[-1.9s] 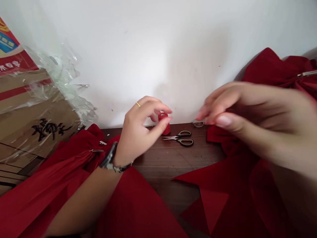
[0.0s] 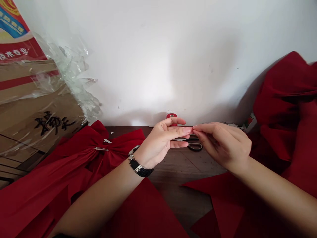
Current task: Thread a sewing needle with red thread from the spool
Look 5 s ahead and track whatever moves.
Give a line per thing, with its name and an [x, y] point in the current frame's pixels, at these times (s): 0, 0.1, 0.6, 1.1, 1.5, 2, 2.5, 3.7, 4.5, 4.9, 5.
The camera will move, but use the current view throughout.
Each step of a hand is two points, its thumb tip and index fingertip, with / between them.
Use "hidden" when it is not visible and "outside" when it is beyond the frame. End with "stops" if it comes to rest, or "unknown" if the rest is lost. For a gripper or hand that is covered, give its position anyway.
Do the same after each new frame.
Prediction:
sewing needle: hidden hidden hidden [195, 128] [195, 130] [197, 131] [198, 132] [199, 136] [197, 127] hidden hidden
strand of red thread: hidden hidden hidden [213, 155] [212, 157] [211, 159] [203, 167] [202, 167] [199, 165] [201, 167] [202, 167]
left hand: [191, 128]/[185, 124] [190, 127]/[186, 123] [190, 128]/[185, 119] [192, 131]/[189, 120] [194, 134]/[188, 123] [193, 132]/[183, 124] [195, 134]/[174, 129] [195, 139]/[177, 142] [183, 127]/[180, 126] [191, 134]/[196, 143] [193, 136]/[192, 147]
right hand: [196, 131]/[195, 133] [197, 132]/[193, 132] [201, 135]/[191, 133] [199, 132]/[202, 134] [196, 133]/[200, 136] [199, 125]/[200, 132] [197, 134]/[200, 137] [196, 140]/[200, 141] [198, 128]/[207, 136] [194, 145]/[207, 147] [197, 140]/[206, 147]

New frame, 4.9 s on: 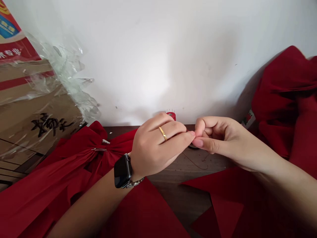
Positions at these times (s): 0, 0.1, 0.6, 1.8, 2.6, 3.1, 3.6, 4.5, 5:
strand of red thread: [198, 166] [199, 166] [202, 167] [198, 165] [200, 163] [200, 163] [204, 159] stops
left hand: [188, 133]/[193, 142] [190, 134]/[188, 146] [197, 147]/[198, 161] [200, 132]/[182, 129] [199, 134]/[182, 117] [198, 138]/[191, 121] [197, 144]/[201, 121] [199, 145]/[200, 122] [198, 141]/[196, 121]
right hand: [191, 144]/[204, 146] [193, 139]/[203, 145] [195, 143]/[199, 151] [208, 137]/[205, 146] [208, 145]/[188, 142] [209, 139]/[213, 142] [212, 135]/[212, 141] [208, 138]/[203, 142] [205, 143]/[197, 147]

